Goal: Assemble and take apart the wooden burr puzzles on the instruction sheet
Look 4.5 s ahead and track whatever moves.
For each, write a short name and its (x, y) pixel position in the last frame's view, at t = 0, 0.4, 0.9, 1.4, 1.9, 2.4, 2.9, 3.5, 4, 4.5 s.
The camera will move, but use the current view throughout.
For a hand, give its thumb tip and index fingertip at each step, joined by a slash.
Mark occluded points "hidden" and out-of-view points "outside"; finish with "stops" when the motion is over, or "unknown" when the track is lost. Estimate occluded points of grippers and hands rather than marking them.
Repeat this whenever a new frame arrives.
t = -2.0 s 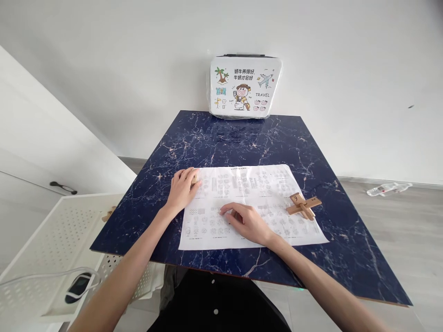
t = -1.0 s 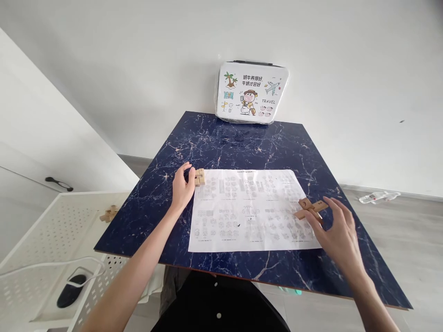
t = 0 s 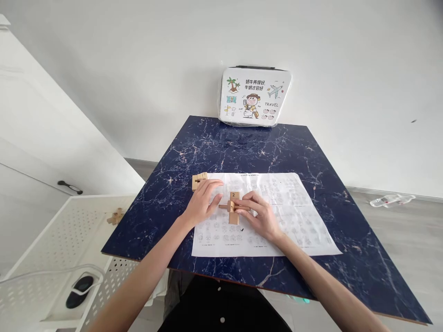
left hand: (223, 195)/(226, 187) (237, 218)/(237, 188) (237, 219)/(236, 189) (237, 223)/(237, 190) (236, 221)/(237, 195) (236, 229)/(237, 192) (237, 230)/(238, 199) (237, 226)/(235, 199) (238, 227)/(236, 201) (241, 230)/(240, 205)
right hand: (237, 209)/(231, 202) (237, 204)/(229, 196) (237, 204)/(238, 207) (237, 205)/(238, 208) (236, 205)/(238, 208) (240, 200)/(242, 204) (243, 197)/(246, 202) (247, 196)/(249, 194) (245, 198)/(245, 196) (245, 200)/(243, 198)

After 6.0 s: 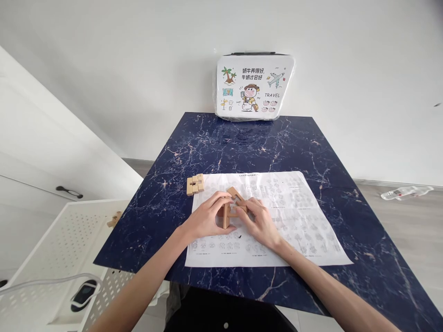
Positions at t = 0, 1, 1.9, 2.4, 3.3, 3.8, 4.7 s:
dark wooden slotted-plank burr puzzle: (230, 209) (232, 209) (232, 205) (233, 199) (230, 203) (225, 215) (195, 208)
left hand: (238, 230)/(237, 203) (237, 232)/(236, 204) (234, 228)/(235, 203) (237, 222)/(229, 194) (236, 222)/(231, 193) (234, 225)/(235, 204) (206, 210)/(193, 194)
right hand: (237, 208)/(239, 217) (246, 205)/(252, 219) (255, 196)/(259, 210) (247, 195)/(251, 202) (243, 200)/(238, 197) (240, 206)/(233, 201) (240, 207)/(236, 205)

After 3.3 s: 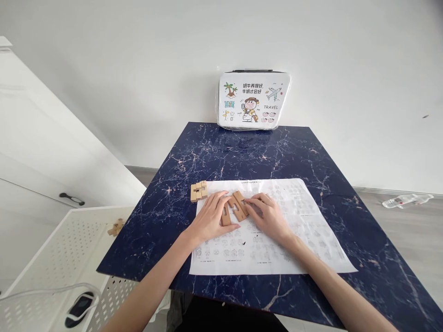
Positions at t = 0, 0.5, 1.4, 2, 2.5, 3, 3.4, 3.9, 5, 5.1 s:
dark wooden slotted-plank burr puzzle: (234, 209) (229, 222) (201, 218) (199, 214) (195, 216) stops
left hand: (241, 228)/(235, 199) (239, 230)/(240, 210) (211, 215)/(198, 200) (211, 215)/(196, 199) (183, 181)/(175, 177) (186, 181)/(184, 177) (188, 182)/(186, 179) (188, 184)/(187, 181) stops
right hand: (248, 206)/(242, 203) (245, 212)/(237, 206) (245, 212)/(240, 211) stops

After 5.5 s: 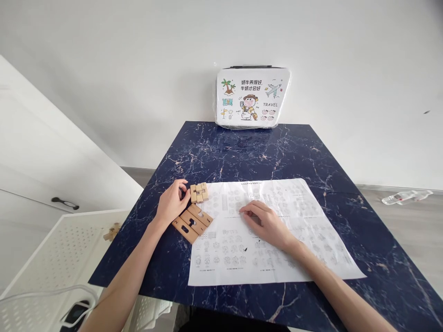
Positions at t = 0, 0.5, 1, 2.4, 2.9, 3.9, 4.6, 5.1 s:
light wooden notched-block burr puzzle: (199, 193) (204, 193) (203, 193) (218, 192) (242, 211) (241, 208) (242, 209) (241, 203)
left hand: (188, 191)/(188, 184) (196, 191)/(196, 184) (208, 202)/(204, 183) (227, 204)/(222, 183) (251, 227)/(251, 199) (231, 199)/(235, 184) (220, 184)/(227, 187) (229, 190)/(231, 197)
right hand: (246, 214)/(240, 215) (246, 214)/(240, 215) (246, 214)/(240, 215) (250, 210)/(244, 212) (260, 201)/(255, 204) (254, 204)/(252, 203) (242, 221)/(243, 199) (248, 212)/(253, 193)

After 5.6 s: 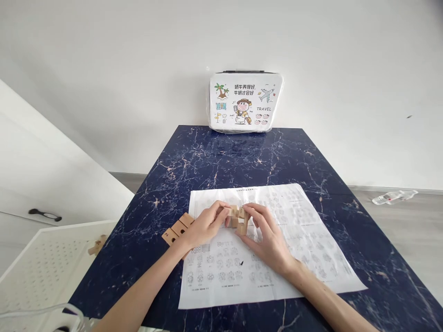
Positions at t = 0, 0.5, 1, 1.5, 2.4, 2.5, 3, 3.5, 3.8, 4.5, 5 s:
light wooden notched-block burr puzzle: (237, 219) (241, 221) (241, 224) (241, 224) (228, 211) (229, 211) (235, 213) (236, 216) stops
left hand: (230, 210)/(236, 213) (237, 218)/(242, 211) (239, 222)/(243, 212) (239, 221)/(243, 213) (220, 196)/(225, 212) (222, 197)/(226, 211) (235, 212)/(236, 204) (241, 225)/(241, 203) (241, 226)/(244, 206) (245, 236)/(244, 209) (245, 235)/(241, 206)
right hand: (242, 229)/(242, 208) (240, 231)/(239, 209) (241, 231)/(238, 210) (240, 231)/(237, 210) (241, 223)/(241, 221) (241, 222)/(242, 221) (244, 219)/(246, 219) (244, 218)/(249, 222) (243, 219)/(248, 224) (243, 221)/(247, 226) (246, 220)/(243, 225)

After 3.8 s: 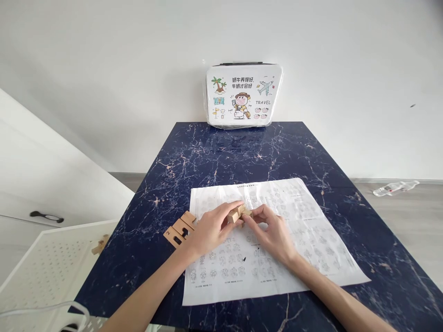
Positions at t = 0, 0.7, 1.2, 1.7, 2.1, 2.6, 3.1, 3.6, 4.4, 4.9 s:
dark wooden slotted-plank burr puzzle: (180, 231) (180, 231) (180, 231) (180, 231) (180, 231) (180, 231) (180, 231) (180, 231) (190, 239) (198, 239)
light wooden notched-block burr puzzle: (238, 214) (240, 217) (238, 216) (238, 217) (238, 221) (239, 227) (261, 189) (288, 191) stops
left hand: (242, 223)/(245, 203) (246, 232)/(245, 205) (247, 231)/(241, 202) (246, 232)/(246, 205) (248, 242)/(251, 209) (246, 247)/(253, 212) (241, 218)/(240, 195) (237, 215)/(239, 203) (188, 224)/(196, 206) (202, 233)/(209, 210)
right hand: (244, 215)/(249, 220) (245, 218)/(248, 223) (247, 217)/(245, 221) (246, 216)/(241, 211) (248, 216)/(246, 227) (246, 218)/(245, 234) (266, 197)/(265, 202) (277, 191)/(272, 193) (260, 201)/(260, 207) (261, 204)/(260, 210)

